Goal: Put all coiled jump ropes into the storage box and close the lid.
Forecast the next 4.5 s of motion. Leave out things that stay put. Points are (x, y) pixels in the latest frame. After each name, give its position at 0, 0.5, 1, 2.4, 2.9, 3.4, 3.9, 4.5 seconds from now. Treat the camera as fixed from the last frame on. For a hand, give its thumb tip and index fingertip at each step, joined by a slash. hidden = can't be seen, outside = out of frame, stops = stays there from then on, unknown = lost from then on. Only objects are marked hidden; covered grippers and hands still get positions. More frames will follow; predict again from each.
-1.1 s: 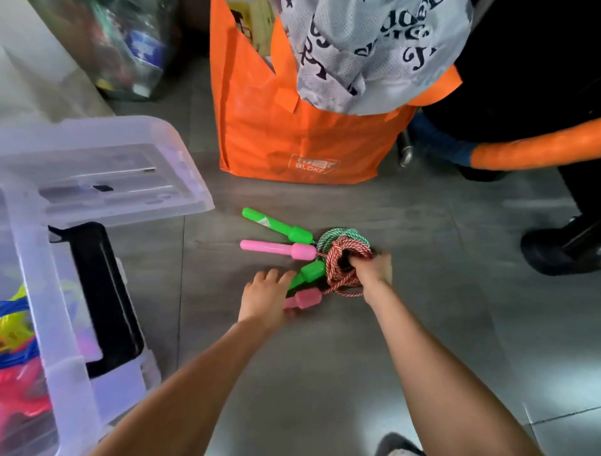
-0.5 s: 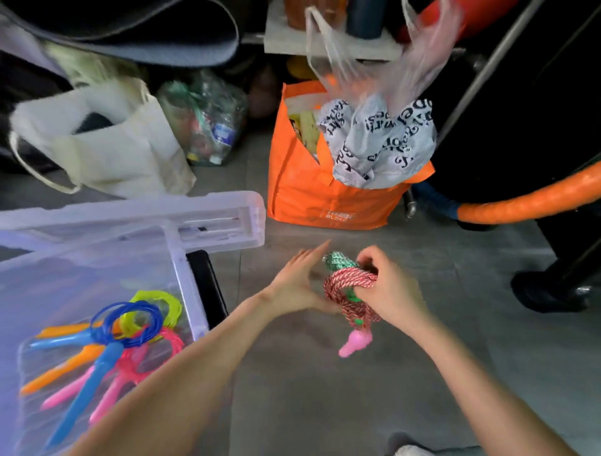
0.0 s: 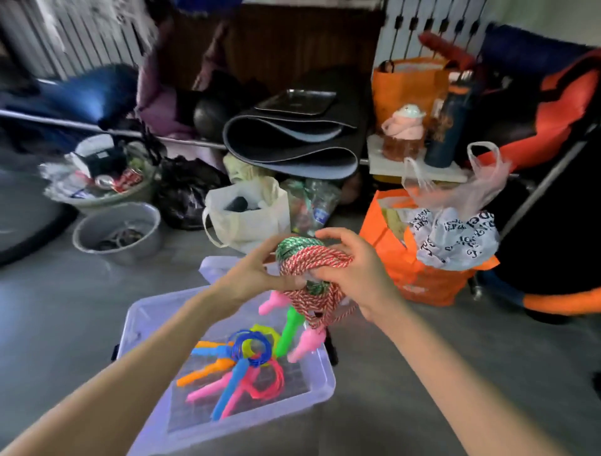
bunch of two coiled jump ropes with pink and green handles: (308, 285) (196, 328) (247, 349) (245, 356) stops
translucent box lid with black handle: (249, 273) (249, 273) (249, 273) (237, 276) (223, 344) (223, 350) (295, 344) (331, 344)
translucent purple storage box: (225, 367) (225, 367) (225, 367) (225, 367) (225, 367) (240, 362) (303, 356) (330, 359)
left hand: (306, 289)/(302, 243) (207, 322)/(201, 291) (254, 335)/(249, 314) (184, 304)/(182, 288) outside/(161, 426) (117, 405)/(102, 404) (203, 368)/(204, 363) (246, 333)/(222, 345)
right hand: (311, 277)/(313, 239) (202, 322)/(211, 296) (256, 345)/(264, 327) (298, 306)/(300, 286) (297, 411)/(280, 386) (316, 365)/(329, 337) (393, 383)/(399, 368) (411, 357)/(415, 365)

